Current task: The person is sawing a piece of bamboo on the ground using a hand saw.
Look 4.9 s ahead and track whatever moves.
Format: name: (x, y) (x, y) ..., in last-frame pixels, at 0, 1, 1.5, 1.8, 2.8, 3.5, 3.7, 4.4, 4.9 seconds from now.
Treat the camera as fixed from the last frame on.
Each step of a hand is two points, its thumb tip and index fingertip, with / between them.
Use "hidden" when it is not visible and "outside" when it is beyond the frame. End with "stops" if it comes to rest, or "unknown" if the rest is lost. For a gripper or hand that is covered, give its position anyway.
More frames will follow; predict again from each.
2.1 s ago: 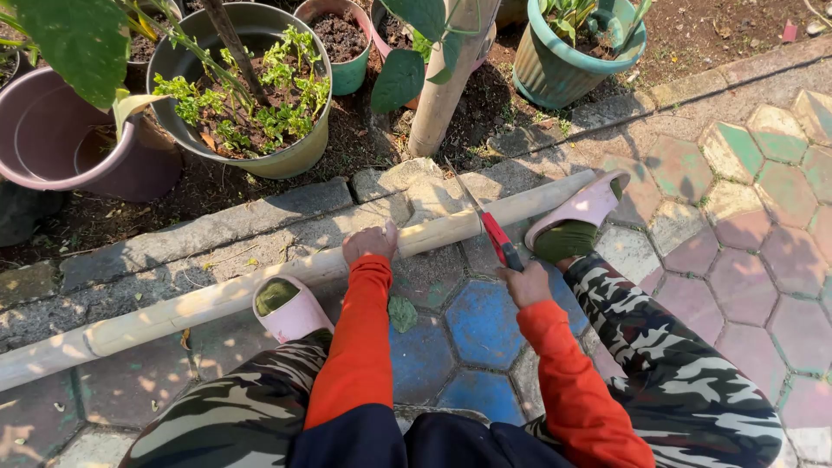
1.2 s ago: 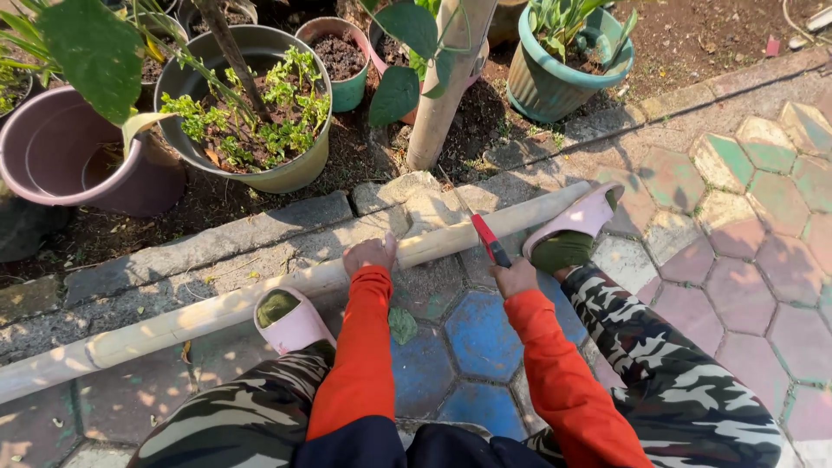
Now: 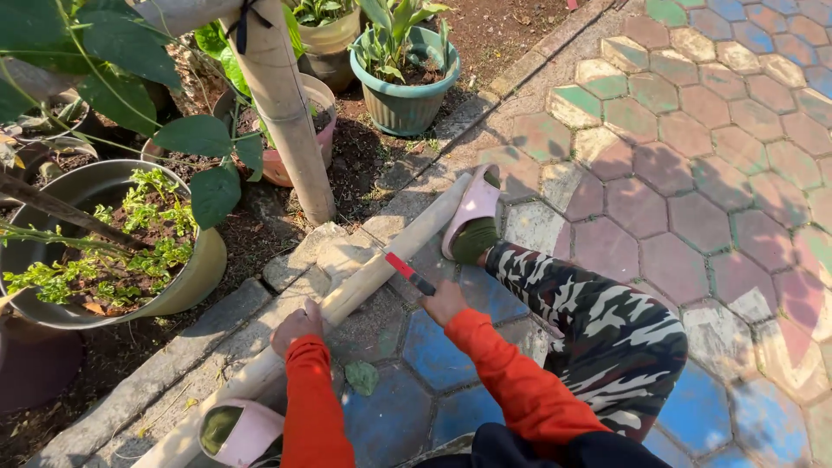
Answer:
hand saw with red and black handle: (393, 259) (389, 257) (406, 277) (382, 252) (405, 266) (396, 258) (415, 273) (398, 257) (406, 261)
long pale bamboo pole: (255, 377) (255, 377) (259, 379) (257, 378) (244, 388) (245, 393) (247, 391) (253, 389) (243, 389)
right hand: (423, 301)/(436, 303) (421, 299)/(433, 299) (434, 314)/(442, 307) (417, 287)/(424, 286) (432, 310)/(451, 306) (427, 296)/(445, 292) (445, 315)/(456, 310) (430, 297)/(444, 294) (441, 307)/(456, 305)

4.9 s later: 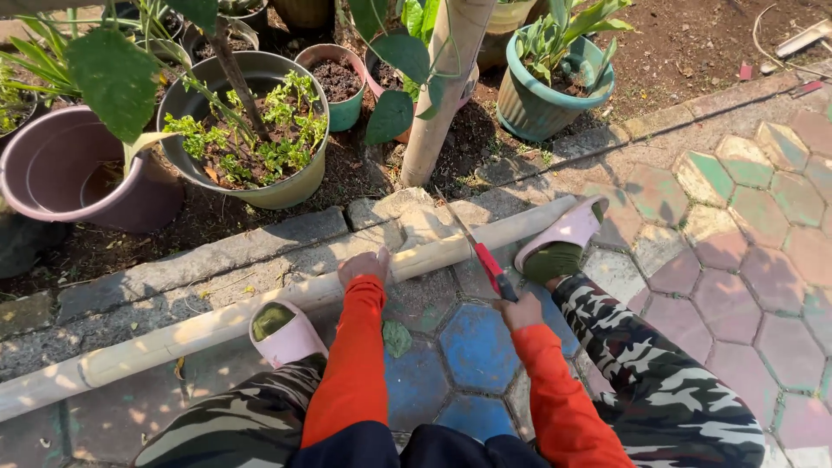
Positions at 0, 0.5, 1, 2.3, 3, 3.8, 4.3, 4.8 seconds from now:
hand saw with red and black handle: (480, 248) (480, 259) (478, 256) (471, 239) (467, 249) (473, 255) (468, 259) (461, 245)
long pale bamboo pole: (296, 296) (309, 294) (313, 292) (294, 289) (292, 292) (296, 287) stops
left hand: (384, 250)/(374, 273) (373, 251)/(367, 255) (373, 259)/(372, 252) (387, 237)/(370, 249) (393, 238)/(378, 252) (430, 240)/(410, 231) (418, 238)/(383, 232) (419, 242)/(382, 229)
right hand: (496, 304)/(509, 309) (493, 316)/(502, 315) (489, 311)/(500, 312) (478, 287)/(485, 298) (475, 300)/(486, 307) (480, 304)/(485, 311) (478, 311)/(487, 319) (472, 292)/(479, 302)

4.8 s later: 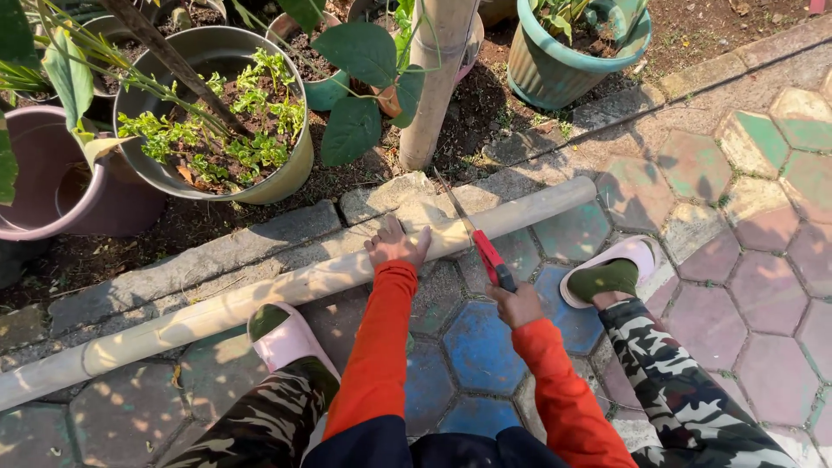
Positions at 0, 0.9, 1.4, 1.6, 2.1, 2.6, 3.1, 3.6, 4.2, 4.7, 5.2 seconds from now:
hand saw with red and black handle: (477, 235) (477, 233) (489, 250) (484, 243) (498, 264) (486, 257) (480, 233) stops
right hand: (489, 288)/(497, 298) (490, 290)/(498, 297) (500, 311)/(506, 314) (493, 300)/(501, 309) (515, 325)/(525, 331) (494, 313)/(503, 319) (491, 298)/(499, 307) (494, 300)/(503, 309) (497, 303)/(507, 313) (493, 296)/(504, 296) (495, 289)/(504, 288)

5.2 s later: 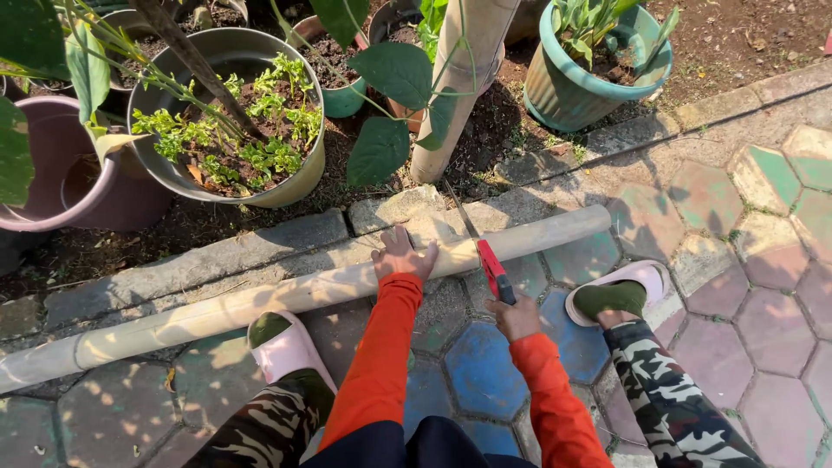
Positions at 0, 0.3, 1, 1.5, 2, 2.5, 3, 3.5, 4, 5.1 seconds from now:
hand saw with red and black handle: (482, 244) (487, 258) (489, 239) (489, 241) (494, 248) (494, 247) (499, 263) (493, 243) (482, 223) (499, 274)
long pale bamboo pole: (299, 294) (309, 299) (292, 282) (289, 281) (286, 278) (286, 276) (289, 282) (290, 277) (289, 279) (287, 284)
left hand: (437, 245)/(398, 225) (438, 248)/(400, 235) (443, 234)/(407, 243) (450, 229)/(416, 245) (457, 224)/(443, 231) (452, 225)/(444, 237) stops
right hand: (489, 300)/(498, 300) (494, 314)/(502, 316) (494, 299)/(501, 299) (493, 302)/(498, 301) (494, 315)/(505, 321) (499, 315)/(512, 322) (508, 330)/(519, 334) (501, 304)/(516, 315) (489, 286)/(498, 290) (511, 332)/(522, 333)

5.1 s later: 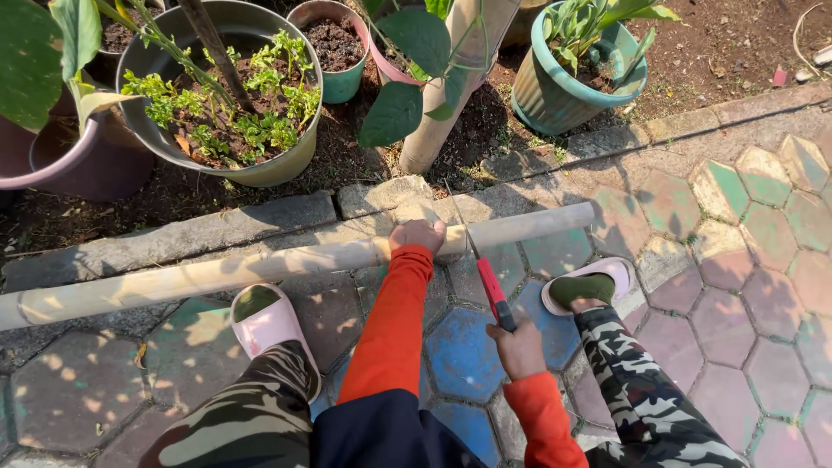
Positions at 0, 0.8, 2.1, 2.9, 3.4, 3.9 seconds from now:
hand saw with red and black handle: (482, 263) (482, 257) (482, 246) (486, 252) (486, 245) (481, 235)
right hand: (492, 317)/(502, 319) (491, 321)/(502, 322) (490, 303)/(499, 309) (494, 316)/(502, 318) (497, 311)/(507, 327) (480, 297)/(485, 302)

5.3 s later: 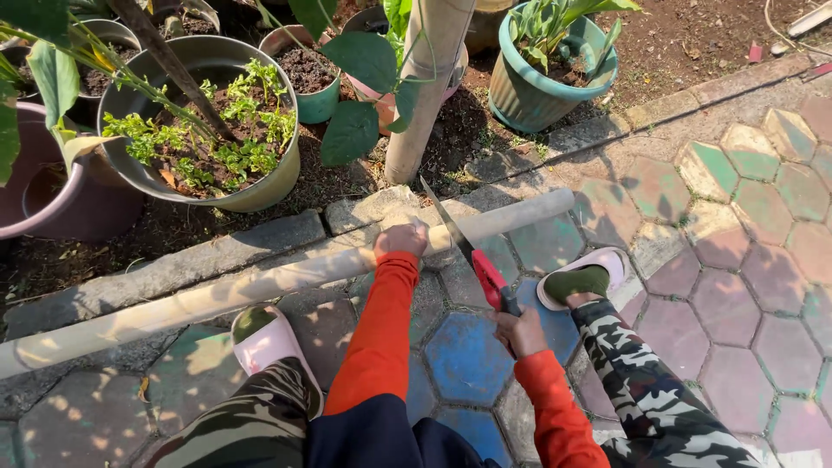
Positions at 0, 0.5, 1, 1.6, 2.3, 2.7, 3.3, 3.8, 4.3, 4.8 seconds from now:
hand saw with red and black handle: (477, 256) (471, 263) (616, 251) (567, 236) stops
long pale bamboo pole: (257, 286) (255, 304) (254, 313) (263, 298) (280, 298) (278, 302) (282, 300) (280, 300) (280, 302) (263, 302)
left hand: (418, 216)/(411, 241) (420, 249)/(413, 247) (421, 252)/(412, 275) (407, 240)/(389, 255) (419, 244)/(402, 223) (423, 245)/(405, 226) (433, 245)/(412, 219) (432, 244)/(412, 219) (434, 244)/(415, 220) (397, 261)/(377, 251)
right hand: (491, 310)/(499, 320) (490, 327)/(510, 336) (578, 294)/(588, 307) (567, 207)/(563, 215) (549, 216)/(554, 231) (560, 218)/(569, 230) (573, 234)/(571, 232) (578, 232)/(576, 231) (577, 227)/(579, 234) (582, 207)/(576, 213)

